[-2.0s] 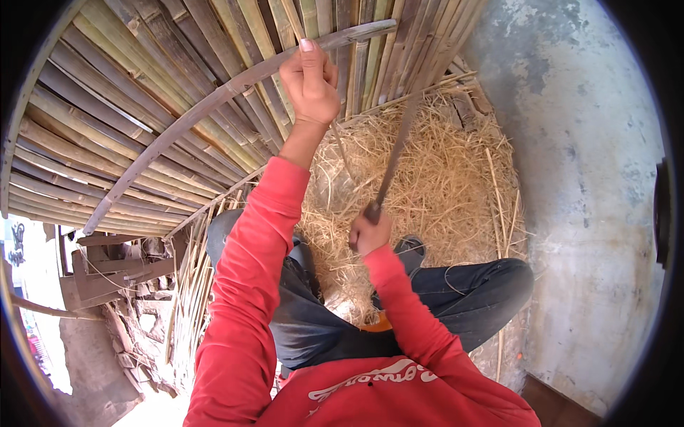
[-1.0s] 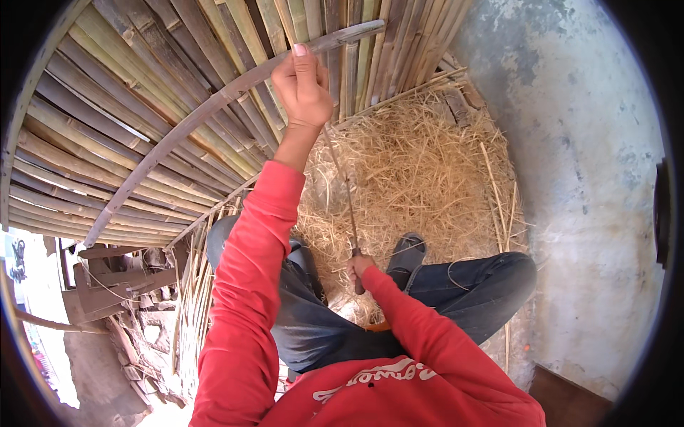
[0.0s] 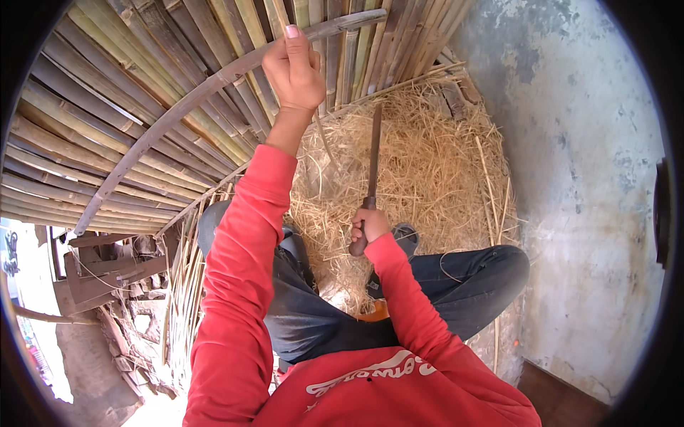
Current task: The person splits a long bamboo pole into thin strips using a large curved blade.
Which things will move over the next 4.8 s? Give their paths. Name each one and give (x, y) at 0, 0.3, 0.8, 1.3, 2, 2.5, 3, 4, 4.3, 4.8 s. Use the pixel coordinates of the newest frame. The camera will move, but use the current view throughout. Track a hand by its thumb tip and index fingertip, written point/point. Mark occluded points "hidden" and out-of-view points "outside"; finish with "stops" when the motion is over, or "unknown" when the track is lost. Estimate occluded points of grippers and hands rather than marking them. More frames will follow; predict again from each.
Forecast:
machete with a dark wooden handle: (372, 181) (355, 217) (367, 209) (366, 200) (347, 211) (349, 233) (371, 187) (363, 180) (339, 222) (335, 220)
long thin bamboo strip: (305, 77) (308, 74) (304, 74) (284, 80) (303, 79) (301, 83) (292, 84) (300, 81) stops
left hand: (289, 26)/(302, 62) (292, 21)/(304, 58) (279, 18)/(291, 56) (252, 25)/(283, 52) (322, 30)/(290, 56) (321, 32)/(292, 58) (270, 32)/(279, 69) (272, 18)/(291, 60) (280, 13)/(297, 57) (276, 14)/(293, 57)
right hand: (357, 214)/(360, 220) (342, 241)/(344, 245) (352, 232)/(355, 236) (349, 233)/(351, 237) (341, 239)/(342, 244) (345, 250)/(341, 263) (356, 229)/(359, 235) (346, 222)/(348, 229) (331, 251)/(332, 256) (329, 245)/(331, 251)

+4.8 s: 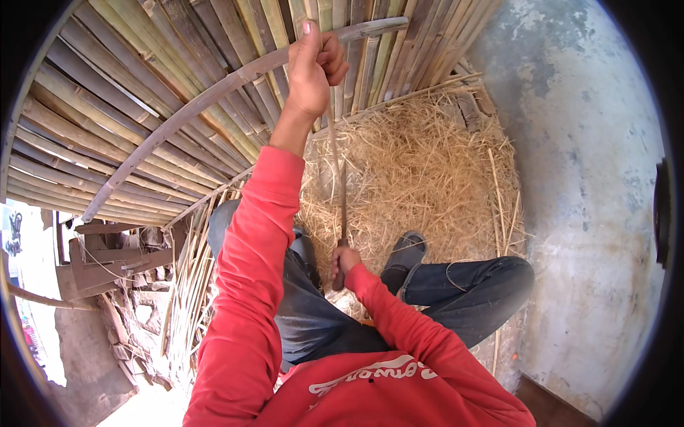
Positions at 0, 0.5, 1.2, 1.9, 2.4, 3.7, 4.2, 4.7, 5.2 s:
machete with a dark wooden handle: (344, 224) (344, 232) (364, 204) (368, 196) (371, 192) (375, 204) (391, 192) (367, 186) (368, 190)
long thin bamboo strip: (324, 85) (324, 84) (293, 89) (297, 91) (295, 92) (290, 100) (253, 117) (201, 125) (196, 124)
left hand: (300, 18)/(314, 62) (301, 18)/(315, 61) (265, 39)/(285, 63) (268, 39)/(288, 72) (263, 41)/(287, 72) (261, 46)/(280, 67) (200, 25)/(217, 43) (116, 50)/(142, 56) (112, 53)/(137, 58)
right hand: (337, 249)/(338, 255) (336, 261)/(337, 265) (347, 241)/(348, 247) (349, 231)/(350, 235) (352, 229)/(353, 237) (360, 232)/(358, 236) (365, 225)/(376, 221) (356, 238)/(359, 221) (358, 235)/(365, 226)

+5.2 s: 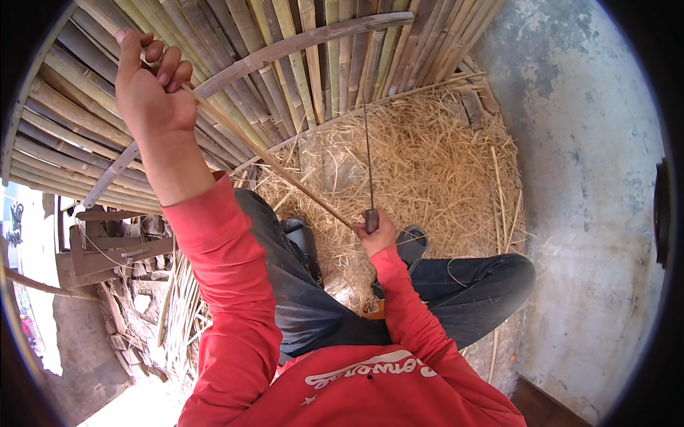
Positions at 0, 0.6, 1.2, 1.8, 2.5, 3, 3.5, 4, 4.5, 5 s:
machete with a dark wooden handle: (371, 181) (384, 182) (366, 187) (352, 192) (406, 185) (399, 211) (396, 209) (391, 213) (381, 217) (374, 215)
long thin bamboo strip: (203, 104) (195, 108) (194, 110) (196, 110) (227, 100) (311, 29) (548, 230) hidden hidden hidden
left hand: (125, 32)/(149, 38) (119, 40)/(140, 43) (115, 42)/(138, 45) (119, 36)/(142, 40) outside/(220, 19) (171, 31)/(237, 3) (544, 271)/(552, 242) (201, 243)/(186, 235) (223, 268)/(204, 264) (218, 259)/(202, 245)
right hand: (359, 226)/(367, 217) (366, 225)/(372, 215) (357, 233)/(363, 223) (355, 238)/(360, 226) (373, 221)/(385, 206) (374, 221)/(376, 218) (370, 222)/(370, 221) (367, 226)/(370, 224) (359, 233)/(361, 232) (354, 229)/(353, 233)

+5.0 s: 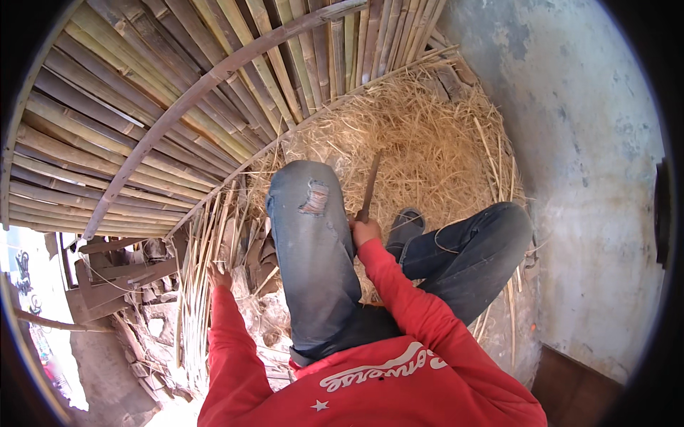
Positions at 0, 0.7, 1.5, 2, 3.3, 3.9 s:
machete with a dark wooden handle: (367, 203) (370, 203) (365, 205) (377, 209) (383, 205) (366, 206)
left hand: (226, 270)/(208, 258) (232, 260)/(230, 259) (209, 266)/(190, 261) (216, 255)/(199, 253) (222, 272)/(204, 264) (222, 262)/(217, 252)
right hand: (349, 219)/(349, 223) (357, 223)/(353, 221) (348, 222)/(350, 220) (358, 227)/(362, 228) (362, 217)/(363, 218) (345, 222)/(349, 222)

